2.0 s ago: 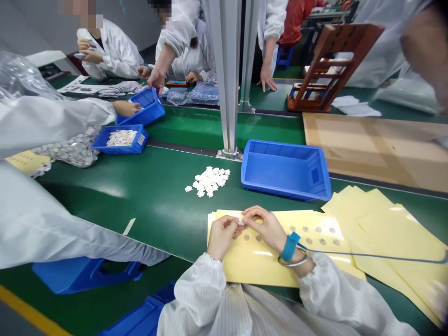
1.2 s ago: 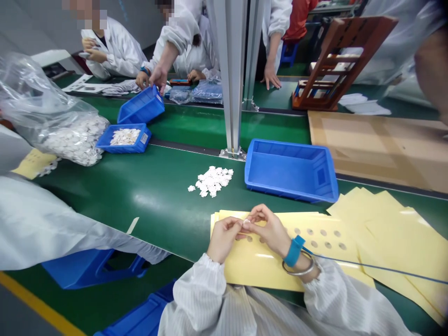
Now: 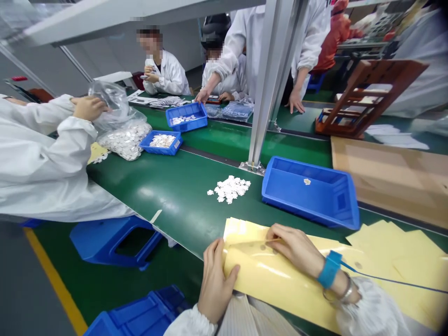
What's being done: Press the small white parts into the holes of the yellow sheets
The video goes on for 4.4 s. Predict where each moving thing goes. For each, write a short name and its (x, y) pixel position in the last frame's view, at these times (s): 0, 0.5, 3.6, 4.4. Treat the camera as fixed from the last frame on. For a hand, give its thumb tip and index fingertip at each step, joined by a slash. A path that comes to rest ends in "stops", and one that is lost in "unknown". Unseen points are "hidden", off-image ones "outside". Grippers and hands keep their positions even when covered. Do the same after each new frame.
yellow sheet with round dots: (287, 271) (291, 272) (284, 251) (284, 251)
left hand: (234, 264)/(226, 240) (237, 266)/(236, 243) (235, 152)/(238, 151) (224, 203)/(227, 205)

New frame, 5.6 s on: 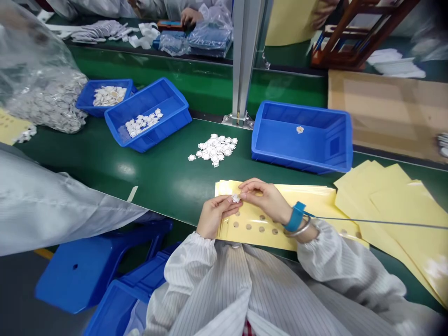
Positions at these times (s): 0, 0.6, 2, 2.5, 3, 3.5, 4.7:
small white plastic part: hidden hidden (205, 163) (215, 167) (240, 197) stops
left hand: (236, 197)/(238, 198) (236, 197)/(239, 198) (212, 164)/(210, 161) (219, 165)/(218, 173) (239, 193)/(237, 202) stops
right hand: (241, 195)/(244, 197) (237, 195)/(240, 198) (236, 215)/(238, 215) (235, 215)/(240, 216) (247, 193)/(248, 196) (243, 193)/(246, 196) (242, 194)/(246, 192)

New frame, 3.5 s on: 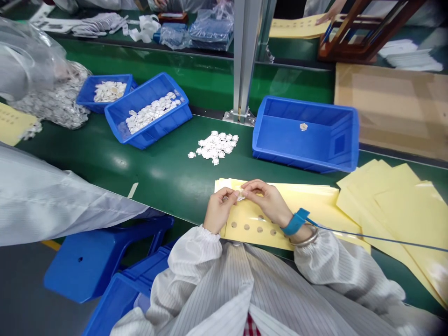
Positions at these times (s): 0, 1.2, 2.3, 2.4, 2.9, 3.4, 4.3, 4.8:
small white plastic part: (239, 197) (240, 196) (214, 217) (213, 221) hidden hidden hidden hidden
small white plastic part: hidden hidden (222, 199) (223, 204) (226, 210) (227, 212) (230, 210) hidden
left hand: (239, 192)/(237, 202) (241, 192)/(238, 201) (222, 194)/(223, 201) (223, 199)/(225, 206) (228, 211)/(231, 212) (228, 212)/(231, 212) (229, 210)/(233, 216) (220, 160)/(220, 164)
right hand: (242, 192)/(245, 194) (241, 193)/(246, 191) (238, 226)/(238, 221) (236, 227)/(236, 224) (235, 225)/(235, 225) (229, 208)/(232, 209) (228, 210)/(233, 203) (250, 200)/(243, 199)

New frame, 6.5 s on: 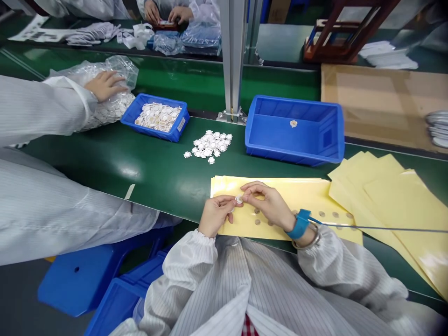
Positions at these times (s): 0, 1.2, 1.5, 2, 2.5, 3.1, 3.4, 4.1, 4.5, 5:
small white plastic part: (239, 200) (231, 208) (230, 189) hidden hidden hidden hidden hidden hidden hidden
small white plastic part: (211, 161) (211, 161) (211, 161) (211, 160) (224, 175) (247, 201) (246, 201) (246, 201) (233, 199) hidden
left hand: (241, 200)/(240, 202) (237, 192)/(241, 202) (235, 171)/(237, 185) (213, 162)/(212, 159) (213, 166)/(204, 165) (249, 200)/(247, 198) (247, 200)/(249, 199) (246, 200)/(249, 199) (247, 195)/(240, 197) (218, 153)/(217, 152)
right hand: (244, 196)/(246, 199) (239, 200)/(238, 195) (250, 192)/(240, 187) (260, 223)/(258, 222) (258, 220)/(256, 220) (258, 220)/(259, 222) (256, 206)/(258, 209) (247, 198)/(249, 202) (249, 198)/(254, 199) (259, 210)/(259, 211)

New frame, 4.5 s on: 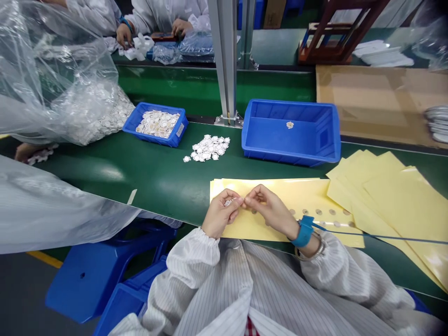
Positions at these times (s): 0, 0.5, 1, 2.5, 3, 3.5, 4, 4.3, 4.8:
small white plastic part: hidden (215, 156) (218, 161) (243, 197) (244, 199) (231, 190) hidden hidden hidden
pile of small white parts: (210, 147) (210, 147) (210, 147) (210, 147) (210, 147) (210, 147) (210, 147) (224, 150) (224, 152)
left hand: (244, 197)/(238, 200) (216, 157)/(215, 156) (220, 162)/(222, 169) (245, 196)/(243, 209) (246, 197)/(243, 210) (233, 178)/(228, 194) (187, 146)/(188, 150) (217, 154)/(219, 156) (216, 172)/(214, 169)
right hand: (247, 200)/(252, 201) (258, 212)/(258, 213) (253, 209)/(255, 211) (247, 197)/(249, 199) (246, 196)/(249, 198) (244, 195)/(242, 191) (258, 195)/(257, 196) (267, 195)/(265, 196) (270, 204)/(268, 205)

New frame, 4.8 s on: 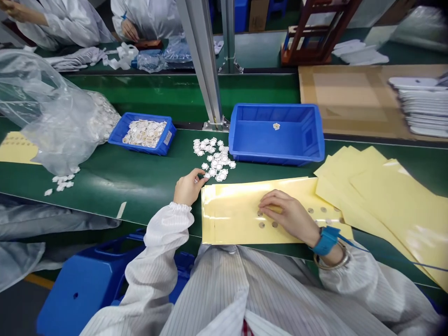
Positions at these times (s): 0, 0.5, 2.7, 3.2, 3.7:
left hand: (207, 179)/(205, 176) (210, 176)/(207, 180) (132, 232)/(134, 238) unknown

